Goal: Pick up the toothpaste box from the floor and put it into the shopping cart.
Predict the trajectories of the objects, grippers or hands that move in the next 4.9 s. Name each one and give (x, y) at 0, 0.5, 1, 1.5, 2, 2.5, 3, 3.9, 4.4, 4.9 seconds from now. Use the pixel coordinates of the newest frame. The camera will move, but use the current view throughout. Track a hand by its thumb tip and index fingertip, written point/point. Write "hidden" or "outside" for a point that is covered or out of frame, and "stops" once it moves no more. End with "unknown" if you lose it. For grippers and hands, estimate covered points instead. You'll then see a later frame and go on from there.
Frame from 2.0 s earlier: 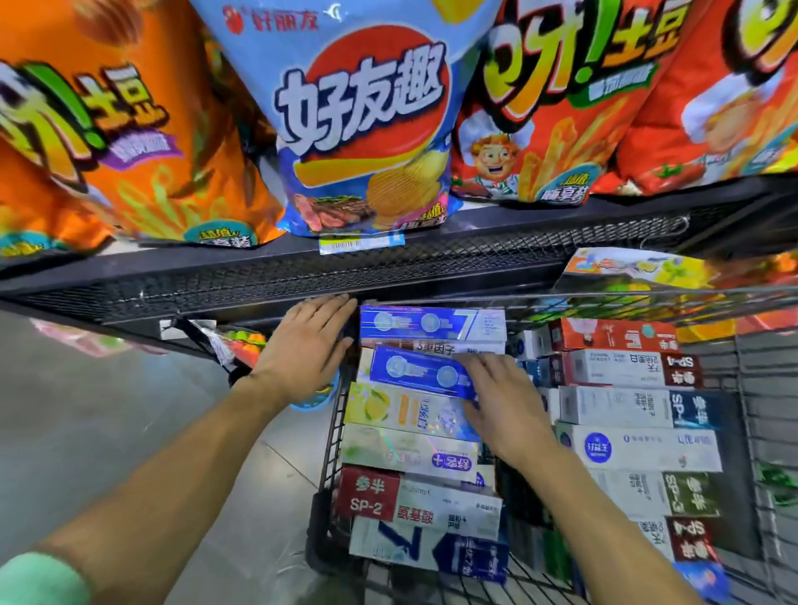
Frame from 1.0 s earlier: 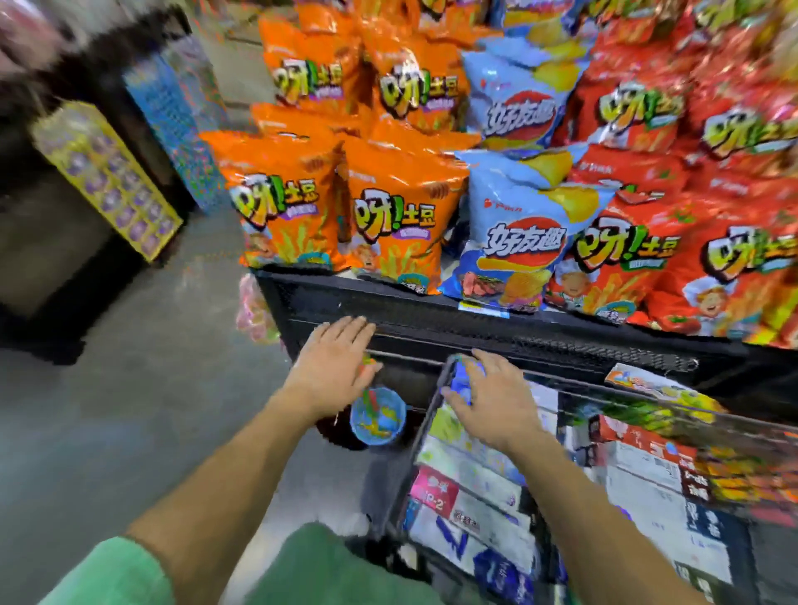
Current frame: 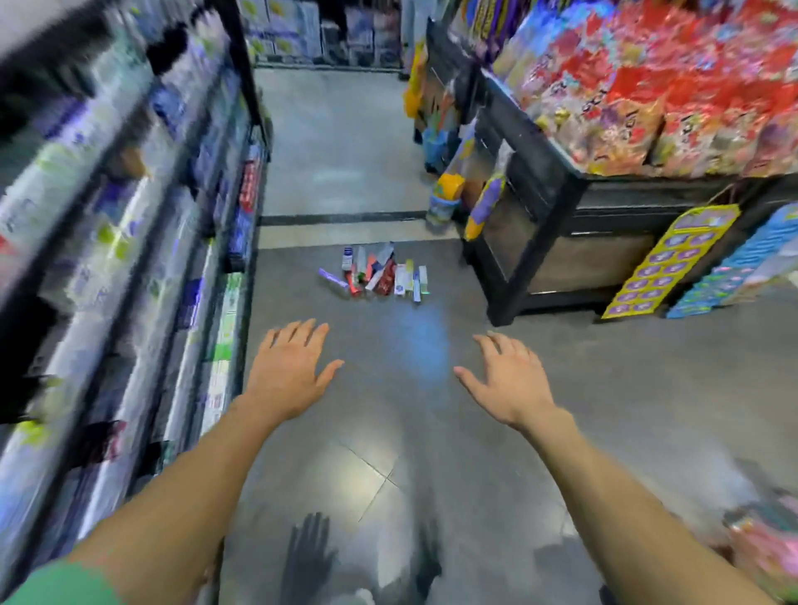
purple and silver toothpaste box: (333, 278) (333, 278) (333, 278) (333, 278) (333, 278) (333, 278) (337, 282) (345, 129) (395, 75) (480, 156)
dark blue and white Crest toothpaste box: (348, 259) (348, 259) (348, 259) (348, 259) (348, 259) (347, 259) (353, 249) (369, 131) (424, 84) (485, 183)
left hand: (336, 365)/(314, 345) (319, 233)/(302, 228) (317, 180)/(303, 184) (323, 233)/(314, 230) (327, 267)/(318, 265) (327, 270)/(321, 265) (338, 285)/(333, 280) (344, 116)/(346, 135) (401, 61)/(403, 80) (496, 132)/(491, 170)
right hand: (457, 366)/(477, 336) (388, 238)/(403, 232) (369, 181)/(380, 181) (352, 225)/(361, 224) (345, 257)/(351, 252) (341, 260)/(349, 259) (351, 254)/(356, 245) (359, 138)/(368, 126) (415, 78)/(432, 76) (482, 169)/(505, 175)

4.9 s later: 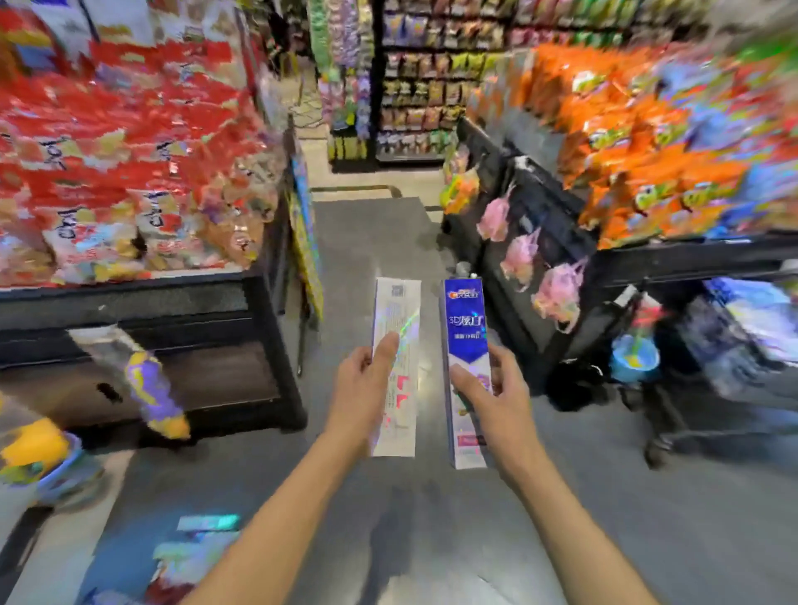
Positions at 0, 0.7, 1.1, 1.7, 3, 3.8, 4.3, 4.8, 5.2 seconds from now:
purple and silver toothpaste box: (397, 367) outside outside outside (758, 307) (758, 307) (758, 307) hidden hidden
dark blue and white Crest toothpaste box: (468, 372) outside outside outside outside outside outside hidden hidden
left hand: (398, 332)/(396, 360) outside outside outside (749, 295)/(721, 294) (772, 296)/(734, 293) (725, 301)/(676, 299) (648, 429)/(587, 450) (466, 480)/(421, 507)
right hand: (452, 370)/(469, 344) outside outside outside outside/(784, 316) (789, 317)/(777, 304) (742, 282)/(709, 271) (639, 361)/(575, 350) (456, 401)/(412, 386)

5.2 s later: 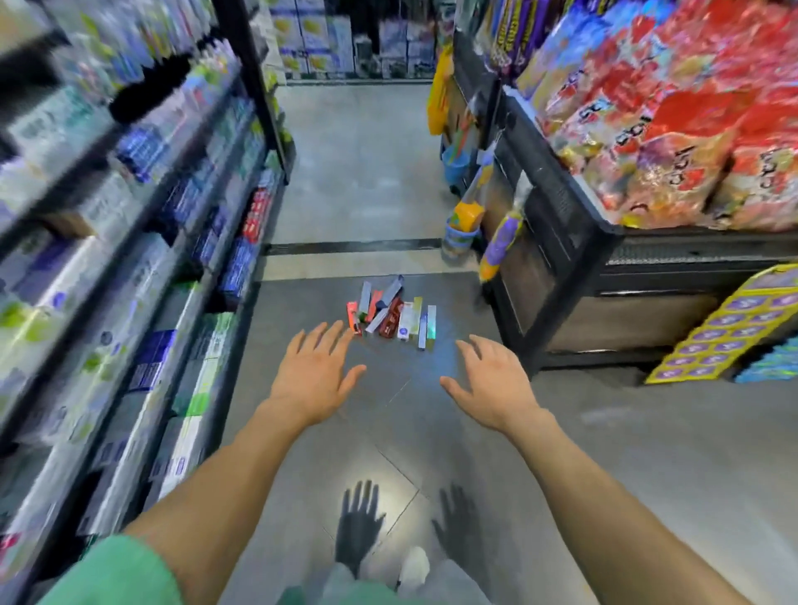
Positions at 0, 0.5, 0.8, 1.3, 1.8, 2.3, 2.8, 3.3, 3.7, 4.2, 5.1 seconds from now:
green and white toothpaste box: (365, 299) (365, 299) (365, 299) (365, 299) (364, 300) (364, 301) (365, 271) (385, 158) (426, 96) (513, 147) hidden
light blue Crest box with mint leaves: (391, 291) (391, 291) (391, 291) (391, 291) (388, 292) (388, 287) (383, 264) (404, 136) (442, 73) (515, 127) hidden
left hand: (360, 361)/(348, 324) (350, 255)/(338, 245) (348, 242)/(338, 245) (364, 297)/(357, 291) (363, 295)/(354, 288) (369, 291)/(363, 297) (370, 264)/(365, 263) (389, 141)/(392, 146) (436, 71)/(437, 77) (531, 119)/(544, 123) unknown
right hand: (441, 376)/(461, 339) (411, 262)/(424, 249) (399, 249)/(411, 242) (385, 296)/(391, 289) (386, 289)/(397, 289) (385, 286)/(391, 286) (384, 268)/(386, 263) (402, 144)/(408, 140) (443, 84)/(457, 82) (528, 145)/(550, 152) unknown

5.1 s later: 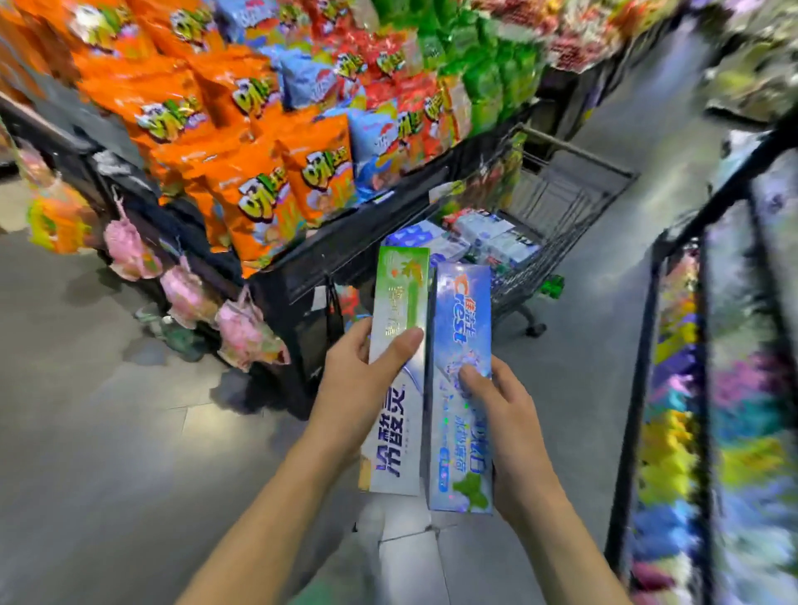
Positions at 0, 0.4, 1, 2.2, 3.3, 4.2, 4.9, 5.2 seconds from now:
green and white toothpaste box: (398, 371) (463, 262) (481, 238) (462, 252) (462, 252) hidden hidden hidden
light blue Crest box with mint leaves: (461, 387) (524, 262) (544, 206) (485, 239) (492, 237) hidden hidden hidden
left hand: (414, 334)/(411, 326) (472, 240)/(475, 239) (493, 243)/(478, 233) (442, 290)/(420, 267) (388, 285)/(351, 285) outside unknown
right hand: (462, 370)/(455, 356) (524, 263)/(514, 265) (528, 223)/(531, 223) (497, 262)/(473, 256) (419, 268)/(402, 258) outside outside outside

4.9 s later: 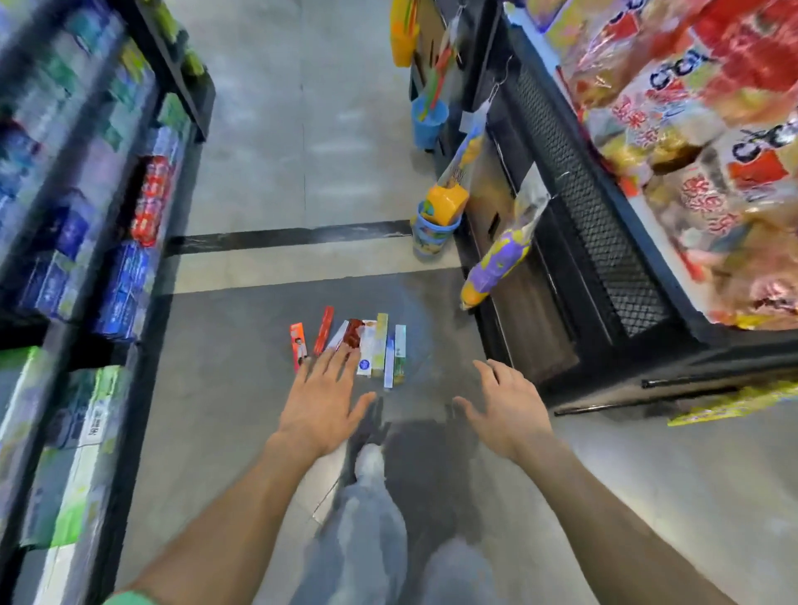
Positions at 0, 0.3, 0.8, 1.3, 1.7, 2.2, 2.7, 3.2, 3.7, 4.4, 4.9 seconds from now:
slim blue Crest toothpaste box: (389, 363) (389, 363) (389, 363) (389, 363) (391, 358) (399, 364) (412, 341) (498, 261) outside hidden hidden
white and gold toothpaste box: (400, 353) (400, 353) (400, 353) (406, 353) (428, 362) (429, 367) (438, 350) (547, 265) outside hidden hidden
left hand: (370, 387)/(354, 342) (381, 348)/(368, 327) (381, 362)/(373, 345) (389, 360)/(379, 344) (399, 367)/(387, 362) (402, 364)/(391, 363) (414, 341)/(410, 344) (502, 260)/(499, 264) outside/(794, 187) unknown
right hand: (458, 393)/(479, 357) (427, 355)/(441, 337) (400, 362)/(412, 349) (401, 354)/(407, 356) (427, 366)/(429, 367) (429, 371)/(429, 371) (442, 358)/(444, 355) (534, 261)/(542, 266) outside unknown

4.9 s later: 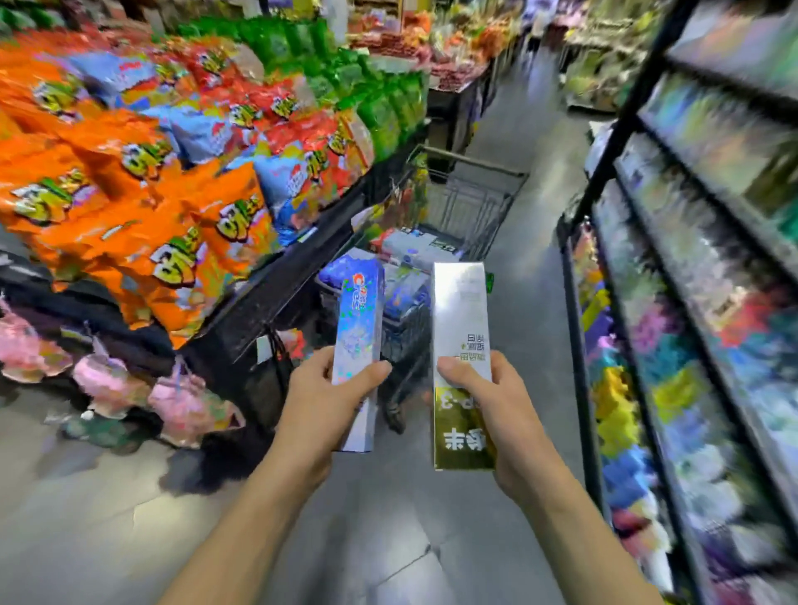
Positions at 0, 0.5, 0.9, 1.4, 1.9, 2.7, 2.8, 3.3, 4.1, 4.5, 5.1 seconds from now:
slim blue Crest toothpaste box: (358, 354) (420, 262) (433, 260) (431, 281) (428, 294) (421, 300) stops
white and gold toothpaste box: (463, 365) (487, 265) (482, 243) (477, 233) (469, 241) (469, 247) (469, 246) (469, 249) (457, 241) (446, 215) (393, 227)
left hand: (390, 366)/(372, 358) (429, 267)/(418, 260) (435, 262)/(427, 262) (438, 276)/(423, 280) (432, 286)/(420, 287) (419, 291)/(412, 285) (418, 295)/(409, 285) (419, 286)/(419, 290) (416, 290)/(406, 284) (407, 247)/(394, 238) (382, 234)/(365, 230)
right hand: (439, 362)/(451, 360) (474, 258)/(482, 266) (472, 238)/(480, 245) (472, 233)/(475, 237) (462, 240)/(465, 246) (463, 246)/(465, 251) (463, 244)/(465, 252) (462, 248)/(465, 255) (453, 240)/(456, 244) (440, 222)/(445, 212) (403, 228)/(388, 222)

